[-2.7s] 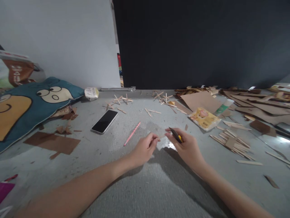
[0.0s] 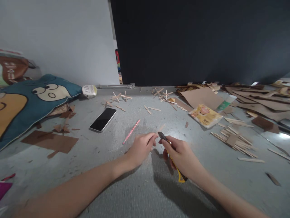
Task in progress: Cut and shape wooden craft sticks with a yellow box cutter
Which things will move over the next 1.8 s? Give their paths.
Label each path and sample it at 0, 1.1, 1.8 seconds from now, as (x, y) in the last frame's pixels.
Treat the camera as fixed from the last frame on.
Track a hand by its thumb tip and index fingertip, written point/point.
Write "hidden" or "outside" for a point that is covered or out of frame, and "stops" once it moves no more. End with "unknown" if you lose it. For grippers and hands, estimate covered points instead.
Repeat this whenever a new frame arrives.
yellow and black box cutter: (172, 156) (167, 163) (173, 161)
wooden craft stick: (159, 131) (157, 129) (155, 126)
left hand: (156, 135)/(155, 146) (155, 134)/(155, 145) (154, 129)/(155, 137)
right hand: (161, 141)/(163, 150) (156, 140)/(153, 145) (161, 137)/(158, 142)

